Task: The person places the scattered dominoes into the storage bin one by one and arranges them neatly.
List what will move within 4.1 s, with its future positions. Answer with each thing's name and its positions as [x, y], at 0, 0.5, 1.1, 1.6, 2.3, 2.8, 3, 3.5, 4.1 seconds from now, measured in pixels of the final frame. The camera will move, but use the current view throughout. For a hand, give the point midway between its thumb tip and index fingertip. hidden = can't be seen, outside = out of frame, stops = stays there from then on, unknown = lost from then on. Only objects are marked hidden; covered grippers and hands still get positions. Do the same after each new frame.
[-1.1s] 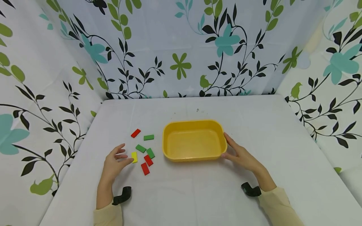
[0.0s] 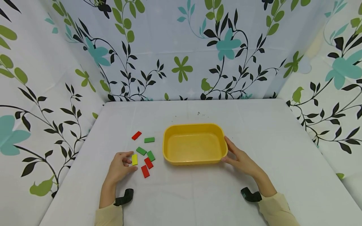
yellow domino: [135, 159] [136, 159] [134, 154] [155, 138] [203, 134] [215, 140] [215, 141] [216, 144] [216, 145]
left hand: [132, 160] [133, 160] [131, 155] [153, 138] [200, 134] [210, 139] [211, 140] stops

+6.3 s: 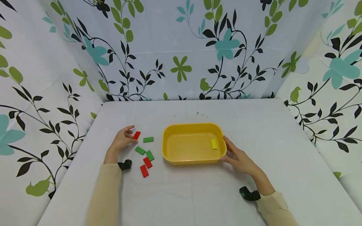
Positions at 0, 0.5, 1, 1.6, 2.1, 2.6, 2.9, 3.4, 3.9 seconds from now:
red domino: [136, 136] [137, 136] [138, 136] [135, 134] [139, 128] [162, 123] [182, 124] [203, 132] [208, 139]
left hand: [133, 133] [134, 135] [134, 136] [132, 135] [136, 129] [159, 123] [178, 125] [199, 133] [204, 139]

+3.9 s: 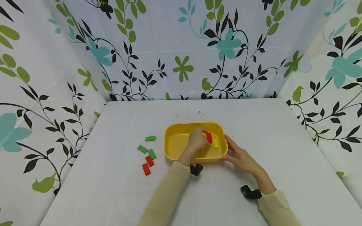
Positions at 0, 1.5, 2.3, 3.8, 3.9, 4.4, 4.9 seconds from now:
left hand: [205, 138] [206, 142] [208, 135] [133, 142] [134, 144] [137, 148] [139, 150]

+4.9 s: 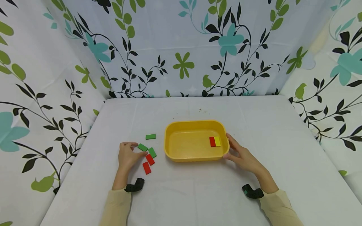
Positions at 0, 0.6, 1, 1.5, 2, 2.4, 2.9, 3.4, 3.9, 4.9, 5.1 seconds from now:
green domino: [143, 148] [141, 147] [135, 145] [133, 138] [166, 113] [193, 121] [204, 131] [206, 137] [207, 140] stops
left hand: [139, 149] [137, 148] [132, 145] [131, 138] [162, 114] [189, 122] [200, 131] [202, 137] [203, 140] stops

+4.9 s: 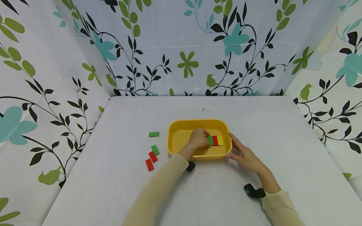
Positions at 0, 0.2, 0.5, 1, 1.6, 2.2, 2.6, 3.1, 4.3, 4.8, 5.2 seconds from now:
red domino: [149, 164] [149, 164] [149, 164] [149, 164] [149, 164] [149, 164] [149, 164] [149, 164] [145, 161] [143, 155] [148, 140]
left hand: [207, 140] [207, 140] [207, 139] [206, 126] [162, 121] [140, 151] [144, 162] [145, 165] [143, 161] [139, 154] [145, 141]

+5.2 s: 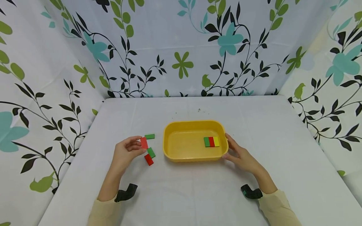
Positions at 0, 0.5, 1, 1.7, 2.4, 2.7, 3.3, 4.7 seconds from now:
red domino: [144, 143] [170, 126] [193, 126] [201, 134] [202, 141] stops
left hand: [141, 143] [168, 126] [190, 126] [198, 134] [197, 139] [197, 140] [198, 140] [175, 125]

